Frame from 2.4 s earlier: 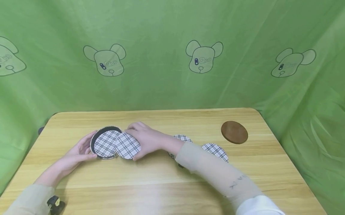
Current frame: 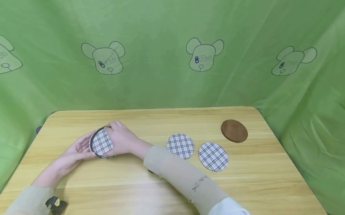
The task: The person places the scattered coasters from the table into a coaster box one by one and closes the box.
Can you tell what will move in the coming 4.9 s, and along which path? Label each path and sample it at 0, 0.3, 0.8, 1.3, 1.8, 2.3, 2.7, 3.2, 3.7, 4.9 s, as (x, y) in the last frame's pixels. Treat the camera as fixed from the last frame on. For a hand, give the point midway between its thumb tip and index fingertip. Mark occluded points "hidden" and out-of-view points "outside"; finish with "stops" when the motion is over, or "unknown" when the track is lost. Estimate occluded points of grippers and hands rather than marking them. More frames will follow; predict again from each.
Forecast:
right hand: (115, 140) (115, 140) (115, 140) (118, 140) (126, 138) (136, 137) (147, 140) (160, 142) (174, 141) (186, 146)

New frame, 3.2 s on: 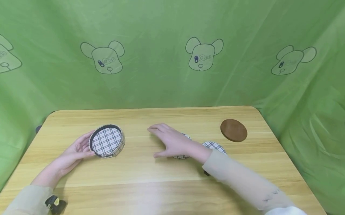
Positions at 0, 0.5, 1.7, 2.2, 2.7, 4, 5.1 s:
round plaid coaster: (181, 148) (181, 148) (180, 146) (181, 146) (181, 146) (174, 144) (148, 137)
right hand: (159, 141) (173, 140) (186, 145) (186, 145) (186, 145) (180, 143) (156, 136)

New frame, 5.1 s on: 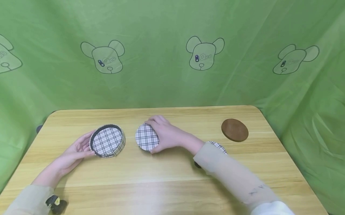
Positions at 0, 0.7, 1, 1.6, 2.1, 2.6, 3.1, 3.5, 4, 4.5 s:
round plaid coaster: (148, 137) (131, 137) (122, 137) (112, 135) (106, 137) (105, 140) stops
right hand: (157, 136) (140, 136) (133, 136) (122, 134) (117, 136) (115, 138) (114, 138) (114, 138) (114, 138) (117, 139)

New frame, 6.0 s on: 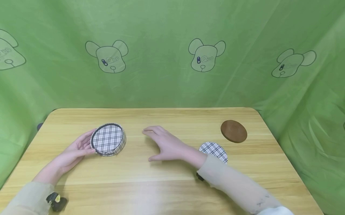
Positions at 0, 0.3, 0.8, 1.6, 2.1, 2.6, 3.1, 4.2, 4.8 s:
round plaid coaster: (214, 153) (214, 153) (214, 153) (214, 153) (214, 153) (214, 153) (212, 155) (212, 155) (206, 151)
right hand: (154, 144) (164, 144) (179, 145) (201, 149) (211, 148) (216, 152) (218, 156) (218, 154) (212, 150)

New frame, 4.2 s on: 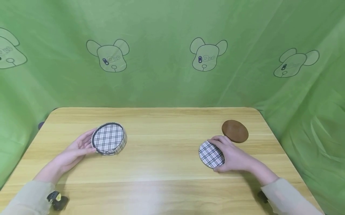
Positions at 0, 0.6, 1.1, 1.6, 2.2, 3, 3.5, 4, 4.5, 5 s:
round plaid coaster: (213, 155) (207, 151) (195, 147) (188, 142) (177, 138) (157, 136) (147, 137) (135, 137) (126, 136) (118, 135)
right hand: (219, 154) (213, 150) (202, 145) (195, 141) (184, 137) (165, 135) (155, 135) (144, 136) (135, 135) (128, 134)

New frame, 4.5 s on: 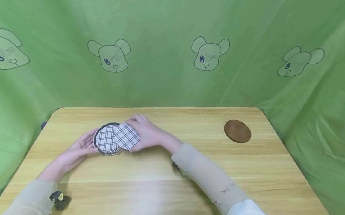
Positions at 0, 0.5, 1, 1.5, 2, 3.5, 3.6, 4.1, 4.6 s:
round plaid coaster: (127, 136) (119, 135) (110, 137) stops
right hand: (137, 135) (129, 134) (122, 136) (119, 137) (117, 137) (126, 134) (128, 134) (144, 131) (159, 130)

